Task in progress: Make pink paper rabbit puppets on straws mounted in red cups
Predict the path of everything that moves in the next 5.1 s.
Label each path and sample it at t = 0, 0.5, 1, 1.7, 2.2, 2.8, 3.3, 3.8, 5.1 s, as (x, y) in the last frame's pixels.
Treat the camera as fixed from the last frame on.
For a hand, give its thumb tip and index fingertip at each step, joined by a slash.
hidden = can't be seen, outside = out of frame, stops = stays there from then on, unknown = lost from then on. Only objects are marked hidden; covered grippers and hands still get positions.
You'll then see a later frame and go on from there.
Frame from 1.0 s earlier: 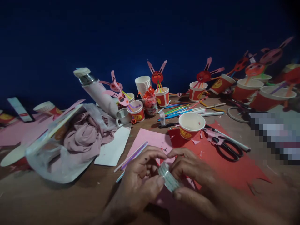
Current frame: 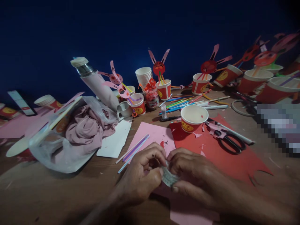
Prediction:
roll of clear tape: (169, 177) (170, 175) (170, 157) (169, 151) (165, 149) (169, 152) (170, 154) (165, 168) (146, 194)
left hand: (160, 171)/(165, 171) (163, 170)/(167, 168) (166, 165)/(170, 160) (167, 166)/(176, 158) (165, 162)/(169, 155) (170, 166)/(174, 159) (169, 166)/(174, 161) (176, 169)/(174, 156) (156, 192)/(160, 189)
right hand: (173, 187)/(174, 184) (178, 182)/(176, 179) (185, 155)/(176, 147) (184, 157)/(183, 159) (185, 173)/(187, 181) (183, 156)/(181, 156) (183, 170)/(183, 178) (185, 156)/(184, 163) (173, 170)/(173, 178)

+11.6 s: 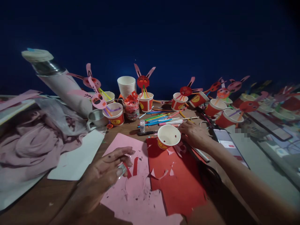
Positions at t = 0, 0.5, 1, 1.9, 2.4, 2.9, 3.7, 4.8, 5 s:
roll of clear tape: (122, 169) (120, 169) (120, 171) (114, 173) (112, 175) (110, 174) (110, 175) (109, 174) (106, 174)
pink paper scraps: (179, 149) (179, 149) (177, 152) (177, 166) (173, 183) (161, 184) (174, 176) (172, 177) (154, 170)
left hand: (127, 165)/(131, 150) (125, 165)/(129, 151) (123, 166)/(128, 151) (120, 165)/(126, 150) (120, 166)/(126, 151) (117, 165)/(123, 149) (118, 165)/(124, 149) (117, 165)/(123, 149) (114, 165)/(119, 148)
right hand: (181, 133)/(178, 134) (187, 131)/(186, 133) (183, 149)/(181, 152) (182, 158)/(179, 162) (174, 174)/(173, 178) (163, 178)/(162, 181) (176, 167)/(174, 171) (175, 170)/(173, 178) (165, 167)/(158, 171)

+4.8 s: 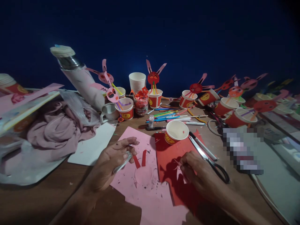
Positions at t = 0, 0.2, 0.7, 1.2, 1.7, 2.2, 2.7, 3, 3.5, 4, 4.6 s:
roll of clear tape: (124, 161) (121, 160) (93, 164) (85, 163) (98, 155) (96, 157) (96, 162) (101, 160) (109, 157) (111, 155) (112, 156)
empty red paper cup: (177, 133) (177, 133) (177, 133) (177, 133) (177, 133) (177, 133) (177, 133) (177, 133) (180, 133) (200, 123) (191, 137)
pink paper scraps: (181, 170) (164, 162) (147, 145) (141, 89) (140, 97) (140, 99) (140, 95) (143, 96) stops
left hand: (131, 153)/(135, 140) (128, 153)/(132, 139) (97, 153)/(108, 134) (92, 148)/(108, 128) (106, 145)/(116, 131) (102, 147)/(114, 131) (105, 148)/(115, 133) (108, 147)/(117, 133) (116, 146)/(123, 134) (118, 146)/(125, 134) (120, 148)/(127, 136)
right hand: (184, 164)/(181, 171) (173, 161)/(167, 164) (152, 141)/(147, 143) (141, 84)/(141, 88) (139, 96)/(140, 99) (140, 97)/(138, 100) (140, 92)/(137, 96) (145, 87)/(143, 89) (178, 136)/(175, 118) (198, 124)/(197, 106) (189, 140)/(185, 118)

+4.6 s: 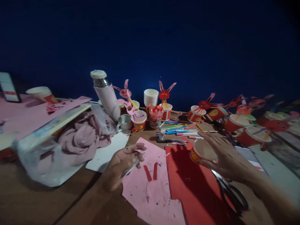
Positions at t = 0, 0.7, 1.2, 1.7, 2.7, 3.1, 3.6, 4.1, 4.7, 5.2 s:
roll of clear tape: (131, 165) (139, 178) (140, 179) (141, 144) (144, 143) stops
strip of clear tape: hidden (157, 161) (164, 165) (167, 169) (172, 178) (167, 184) (165, 191) (158, 195) (154, 182) (153, 181)
left hand: (139, 158)/(144, 147) (146, 183)/(160, 162) (150, 182)/(160, 162) (146, 146)/(152, 139) (169, 187)/(164, 177) (163, 189)/(160, 191) (161, 201)/(158, 201) (154, 200)/(152, 204) (146, 186)/(148, 192) (145, 183)/(145, 192)
right hand: (201, 156)/(197, 133) (159, 161)/(160, 168) (171, 167)/(174, 173) (188, 171)/(188, 176) (179, 177)/(179, 185) (173, 183)/(173, 190) (171, 183)/(174, 203) (163, 193)/(166, 203) (161, 182)/(162, 189) (160, 179)/(163, 187)

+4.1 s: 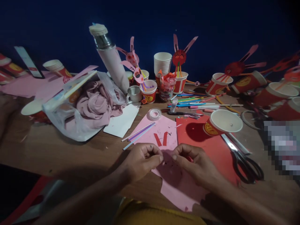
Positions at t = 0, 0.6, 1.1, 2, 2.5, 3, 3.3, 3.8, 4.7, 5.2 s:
strip of clear tape: (167, 156) (163, 147) (163, 146) (163, 147) (161, 147) (163, 147) (163, 146) (163, 143) stops
left hand: (164, 159)/(161, 161) (155, 149)/(158, 153) (155, 147)/(155, 154) (155, 147)/(155, 152) (155, 146)/(153, 150) (155, 149)/(156, 153) (155, 148)/(156, 154) (156, 145)/(156, 151) (157, 146)/(156, 151) (157, 145)/(157, 149)
right hand: (172, 155)/(175, 163) (171, 147)/(171, 153) (170, 145)/(172, 152) (171, 148)/(174, 155) (171, 148)/(173, 154) (170, 149)/(171, 155) (171, 149)/(173, 154) (170, 144)/(171, 150) (168, 143)/(170, 149) (168, 141)/(172, 149)

